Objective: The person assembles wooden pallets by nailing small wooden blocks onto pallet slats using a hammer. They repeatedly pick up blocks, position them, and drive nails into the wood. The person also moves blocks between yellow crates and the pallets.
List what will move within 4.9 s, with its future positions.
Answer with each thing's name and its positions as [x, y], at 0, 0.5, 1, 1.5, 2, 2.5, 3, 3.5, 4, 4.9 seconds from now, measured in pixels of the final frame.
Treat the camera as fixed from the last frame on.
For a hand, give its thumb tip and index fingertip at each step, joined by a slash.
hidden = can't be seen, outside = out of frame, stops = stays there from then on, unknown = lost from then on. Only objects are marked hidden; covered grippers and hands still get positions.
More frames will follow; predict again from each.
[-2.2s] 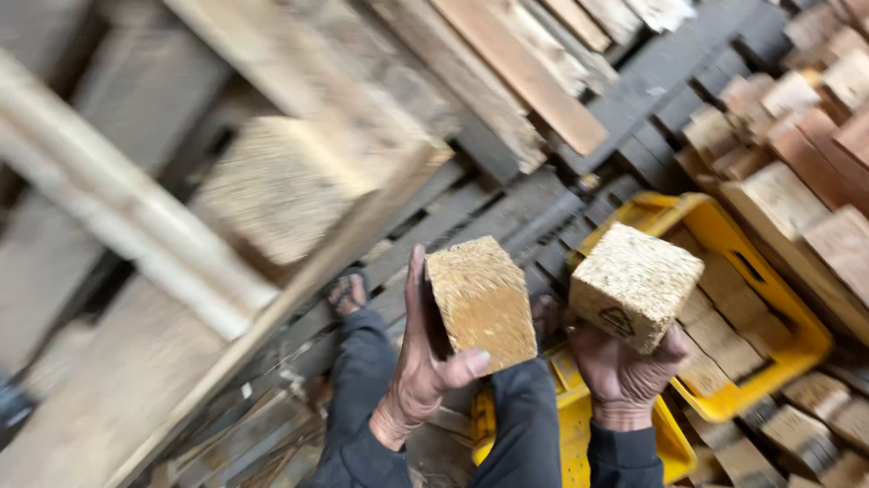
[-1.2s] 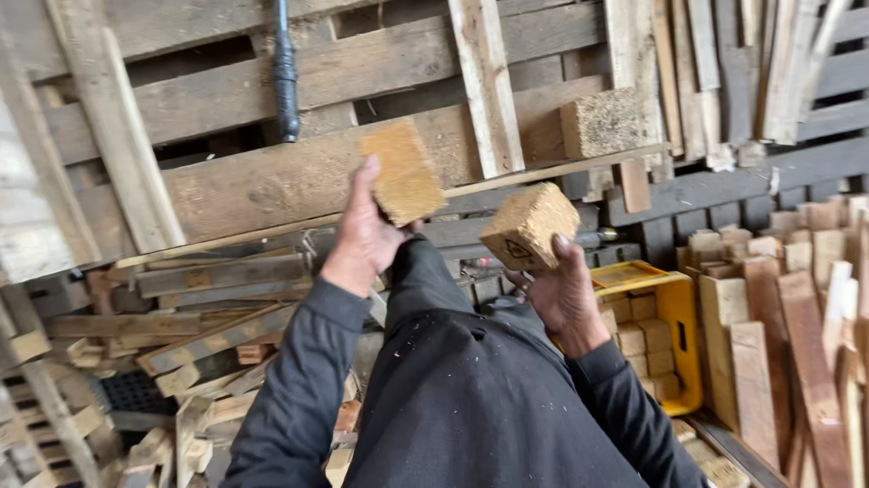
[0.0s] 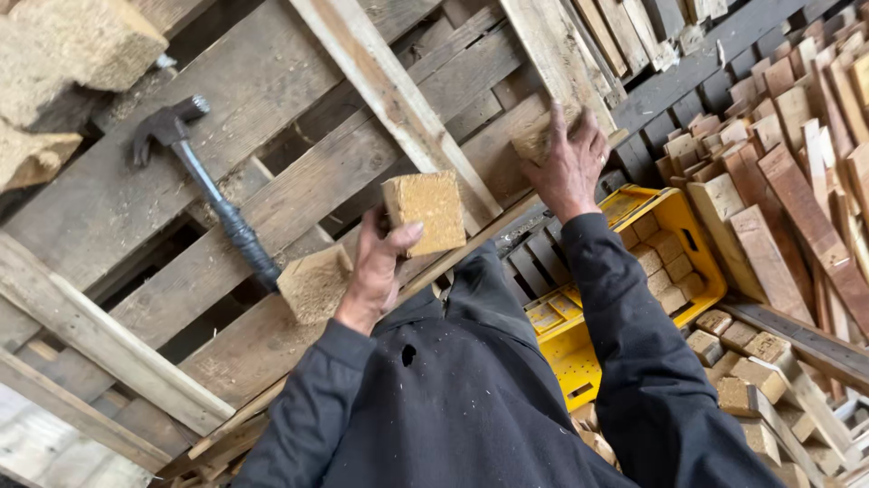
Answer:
chipboard block with orange side: [425, 213] [529, 140] [542, 173] [554, 165] [551, 167] [553, 153] [555, 139] stops
stamped chipboard block: [318, 283] [318, 283] [318, 283] [318, 283] [318, 283] [318, 283] [313, 270] [359, 284] [355, 276] [347, 278]
chipboard block: [546, 140] [665, 192] [635, 217] [647, 207] [635, 214] [544, 164] [450, 193] [457, 191] [459, 183] [422, 231]
left hand: [414, 231]/[392, 191] [533, 182]/[481, 123] [518, 228]/[509, 154] [552, 164]/[497, 152] [532, 164]/[499, 163] [458, 202]/[441, 192] [335, 307]/[282, 259] [365, 277]/[334, 255] [332, 292]/[292, 252] [359, 325]/[322, 263]
right hand: [522, 171]/[568, 99] [661, 196]/[704, 167] [621, 227]/[660, 197] [639, 213]/[671, 187] [622, 222]/[654, 195] [536, 204]/[560, 102] [470, 221]/[422, 175] [461, 225]/[440, 161] [466, 218]/[443, 149] [433, 234]/[367, 216]

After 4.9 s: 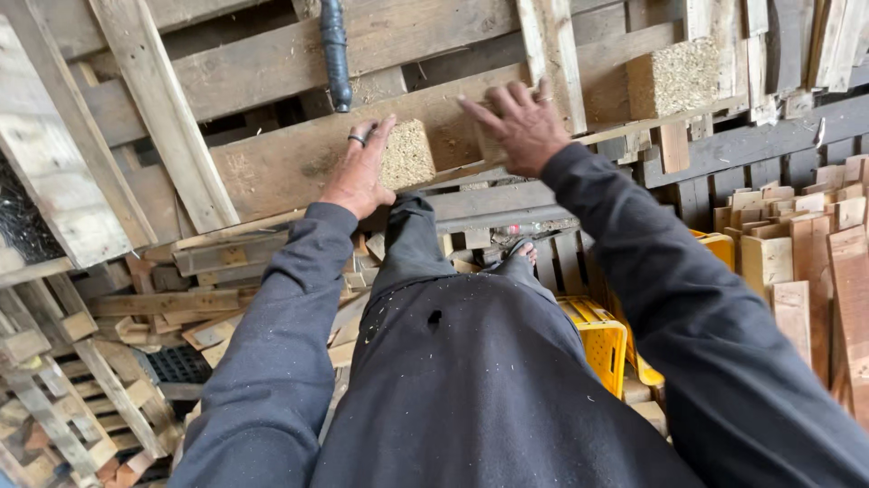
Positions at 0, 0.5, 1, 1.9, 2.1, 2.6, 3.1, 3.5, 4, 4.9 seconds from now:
stamped chipboard block: [403, 153] [365, 175] [342, 183] stops
chipboard block: [500, 133] [515, 128] [530, 137] [523, 144] [531, 139] [516, 125] stops
left hand: [396, 203]/[392, 117] [354, 223]/[346, 135] [530, 193]/[534, 83] [515, 195]/[520, 97] [531, 189]/[533, 81] [531, 34]/[529, 20] outside outside outside outside
right hand: [506, 144]/[457, 89] [509, 185]/[537, 84] [467, 239]/[484, 216] [513, 270]/[524, 258] [494, 225]/[499, 211] [539, 67]/[537, 64] outside outside outside outside

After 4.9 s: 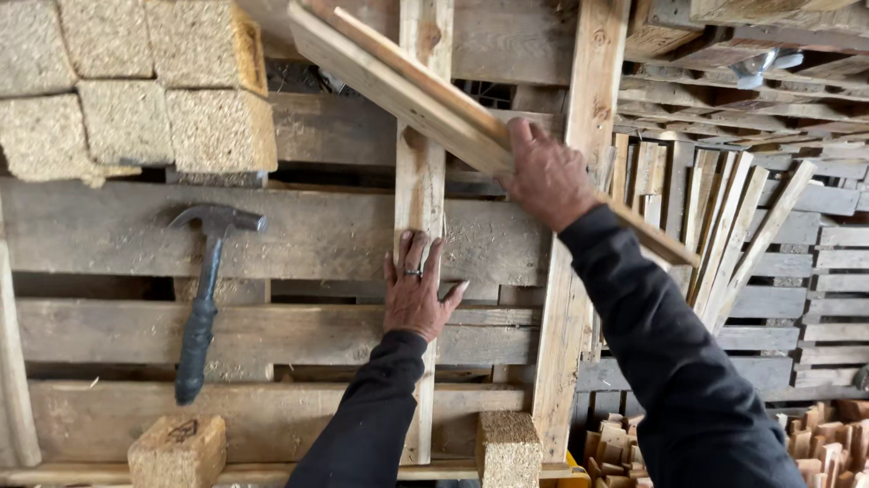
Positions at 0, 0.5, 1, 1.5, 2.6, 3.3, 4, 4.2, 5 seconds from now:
wide reddish-brown plank: [502, 136] [478, 280] [469, 306] [470, 299] outside outside outside outside outside
pale plank with dark knots: hidden [497, 232] [487, 249] [373, 172] stops
pale plank with nail holes: [455, 133] hidden hidden hidden [433, 313] stops
left hand: [466, 285]/[439, 240] [416, 289]/[397, 293] [416, 319]/[399, 244] [409, 333]/[396, 250] outside/[272, 425] outside/[490, 436] [449, 479]/[489, 444] [454, 479]/[490, 443] [473, 464]/[505, 433]
right hand: [494, 177]/[518, 130] [484, 270]/[473, 235] [591, 309]/[625, 283] [653, 265]/[656, 255] [533, 484]/[545, 470] [457, 464]/[532, 467] [443, 463]/[509, 471] [441, 461]/[507, 467] [468, 456]/[524, 462]

